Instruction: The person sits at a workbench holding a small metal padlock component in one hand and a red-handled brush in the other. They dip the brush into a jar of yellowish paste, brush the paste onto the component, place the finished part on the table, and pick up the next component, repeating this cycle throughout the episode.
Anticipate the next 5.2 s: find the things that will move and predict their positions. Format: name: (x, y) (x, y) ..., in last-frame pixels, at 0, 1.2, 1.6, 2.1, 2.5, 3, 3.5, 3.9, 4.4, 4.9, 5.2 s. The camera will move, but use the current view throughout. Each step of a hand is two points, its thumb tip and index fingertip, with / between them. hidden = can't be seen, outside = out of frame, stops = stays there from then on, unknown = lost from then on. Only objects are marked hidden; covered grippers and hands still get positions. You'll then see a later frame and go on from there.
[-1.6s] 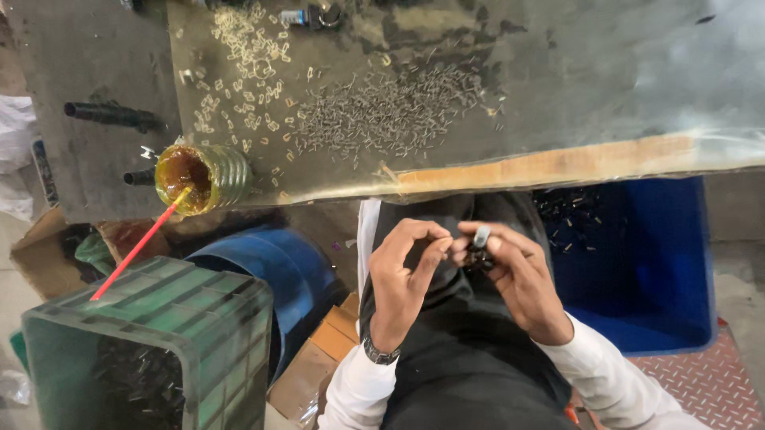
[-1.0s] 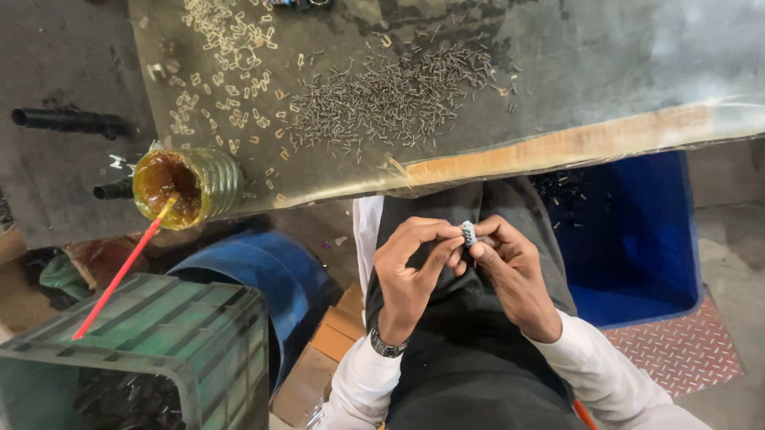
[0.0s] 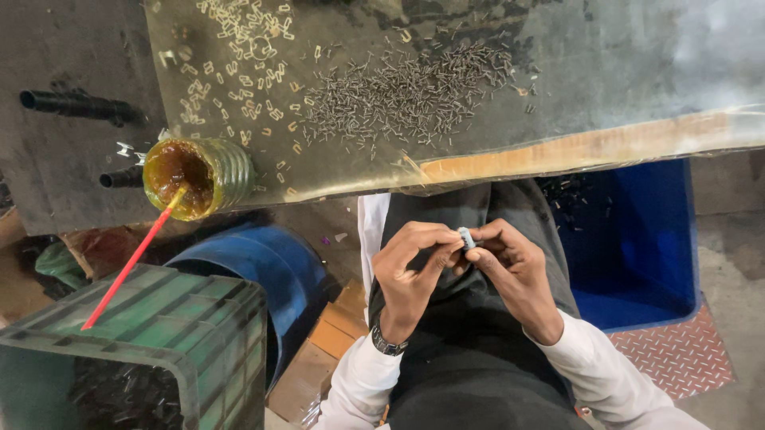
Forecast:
red-handled brush: (134, 259) (115, 294) (334, 262) (363, 262) (362, 259) (370, 253) (369, 250) (302, 262) (109, 234) stops
left hand: (455, 241)/(451, 233) (110, 290)/(113, 278) (312, 264)/(321, 257) (346, 262)/(351, 255) (344, 258)/(350, 254) (351, 254)/(356, 247) (352, 247)/(358, 245) (273, 271)/(281, 263) (158, 303)/(131, 301) (397, 191)/(368, 153) (384, 192)/(361, 156)
right hand: (472, 251)/(465, 240) (465, 260)/(457, 241) (465, 252)/(463, 244) (475, 248)/(474, 245) (483, 232)/(469, 242) (480, 236)/(472, 251) (473, 249)/(468, 252) (487, 238)/(479, 233) (587, 166)/(605, 150) (537, 205)/(542, 186) (490, 261)/(484, 239)

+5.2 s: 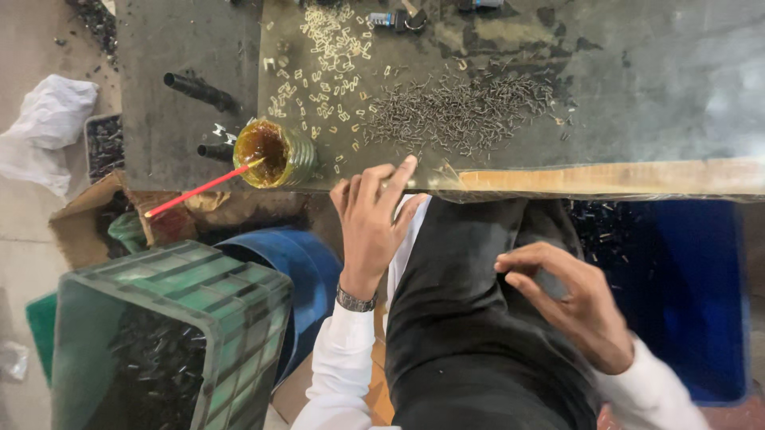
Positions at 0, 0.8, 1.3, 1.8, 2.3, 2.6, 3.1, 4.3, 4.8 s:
silver lock cylinder with black key: (486, 4) (520, 160) (539, 249) (507, 250) (501, 248) (511, 245) (504, 245) (502, 247) (502, 257)
left hand: (424, 198)/(409, 163) (395, 197)/(392, 191) (448, 225)/(448, 219) (484, 251)/(482, 243) (489, 249)/(486, 240) (486, 249)/(485, 240) (491, 247)/(488, 237) (490, 246)/(488, 239) (495, 257)/(485, 253)

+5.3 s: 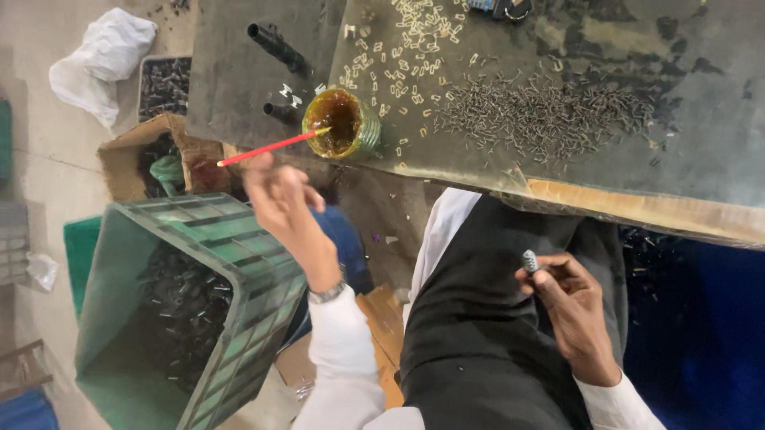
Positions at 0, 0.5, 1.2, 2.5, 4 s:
red-handled brush: (274, 147) (329, 194) (490, 237) (275, 147) (275, 147)
silver lock cylinder with black key: (531, 263) (524, 260) (553, 265) hidden hidden
silver lock cylinder with black key: (482, 4) (482, 4) (482, 4) (482, 4) (545, 275)
left hand: (289, 170)/(270, 154) (301, 200)/(311, 199) (466, 224)/(468, 226) (447, 145)/(449, 133) (508, 229)/(511, 221)
right hand: (539, 274)/(535, 267) (528, 272)/(523, 268) (558, 277)/(556, 277) (676, 256)/(700, 240) (546, 285)/(534, 264)

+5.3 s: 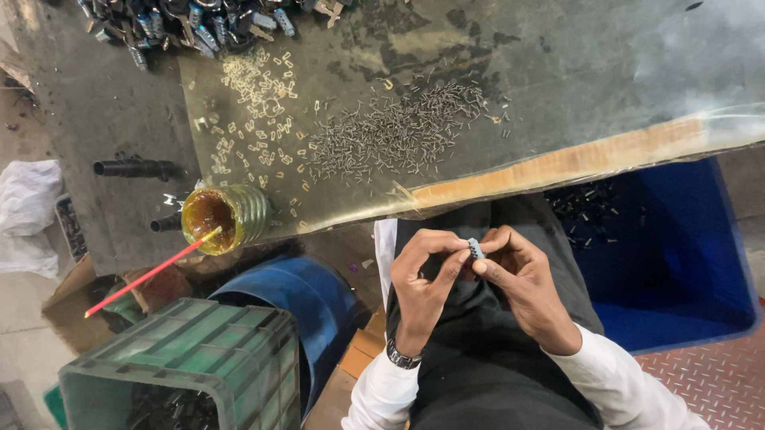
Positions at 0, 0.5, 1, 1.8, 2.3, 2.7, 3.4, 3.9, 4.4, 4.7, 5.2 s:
red-handled brush: (153, 272) (153, 272) (153, 272) (152, 269) (124, 316) (318, 281) (381, 259) (161, 328) (147, 258) stops
silver lock cylinder with black key: (476, 250) (476, 253) (476, 255) (459, 266) (459, 258) (453, 252) (459, 250) (541, 216) hidden hidden hidden
left hand: (466, 251)/(461, 243) (467, 256)/(460, 249) (459, 268)/(452, 251) (151, 256)/(156, 249) (121, 315)/(122, 307) (289, 290)/(305, 276) (357, 262)/(366, 256) (142, 353)/(166, 331) (335, 230)/(325, 212) unknown
right hand: (479, 262)/(483, 253) (475, 268)/(482, 258) (485, 263)/(483, 258) (473, 267)/(467, 263) (472, 264)/(464, 258) (469, 261)/(461, 254) (474, 259)/(467, 252) (555, 224)/(552, 217) (597, 181)/(614, 154) (572, 196)/(580, 174) (600, 214)/(610, 195)

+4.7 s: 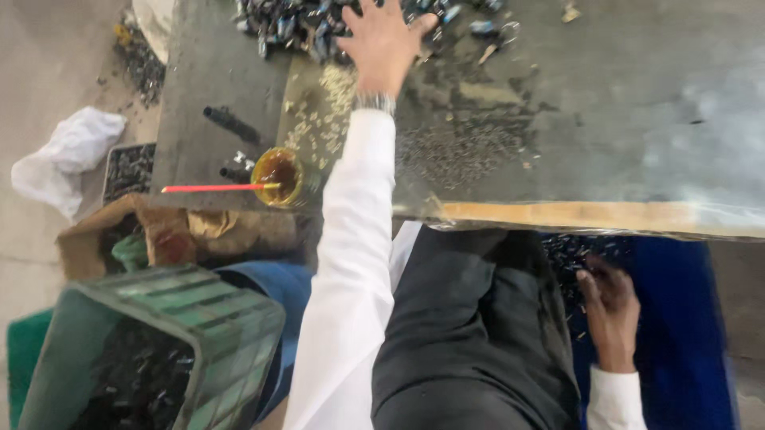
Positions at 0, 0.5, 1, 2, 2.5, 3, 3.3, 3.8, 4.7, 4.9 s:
silver lock cylinder with black key: (483, 27) (483, 27) (524, 23) (496, 302) (499, 293) (511, 287) (498, 285) (491, 290) stops
right hand: (577, 260)/(588, 244) (598, 284)/(610, 271) (540, 305)/(546, 280) (502, 306)/(491, 307) (515, 296)/(502, 288) (507, 298)/(501, 280) (495, 302)/(491, 290) (487, 307)/(486, 293) (495, 303)/(481, 291) (492, 303)/(482, 292)

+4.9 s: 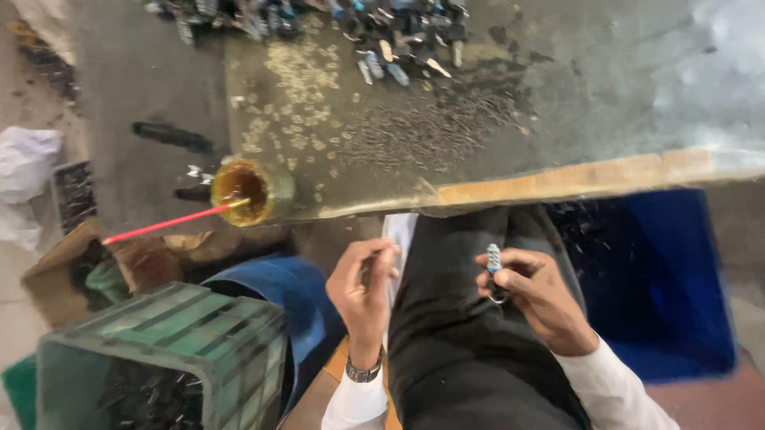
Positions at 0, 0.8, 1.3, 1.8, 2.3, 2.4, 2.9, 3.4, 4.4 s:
red-handled brush: (174, 222) (190, 245) (387, 248) (400, 246) (414, 239) (390, 241) (197, 228) (192, 239) (192, 239)
silver lock cylinder with black key: (494, 259) (468, 261) (471, 259) (474, 256) (486, 249) (490, 249) hidden hidden hidden
silver lock cylinder with black key: (398, 74) (398, 74) (398, 74) (398, 74) (398, 74) (398, 74) (398, 74) (398, 74) (480, 281)
left hand: (387, 248)/(388, 241) (170, 255)/(181, 243) (349, 248)/(361, 242) (373, 240)/(381, 240) (386, 235)/(392, 233) (364, 239)/(371, 236) (184, 237)/(166, 233) (400, 105)/(400, 85) (443, 209)/(439, 191)
right hand: (498, 276)/(484, 265) (472, 278)/(460, 265) (476, 277)/(469, 269) (478, 276)/(470, 264) (488, 267)/(479, 255) (491, 266)/(480, 255) (602, 208)/(605, 198) (569, 218)/(585, 198) (463, 281)/(452, 283)

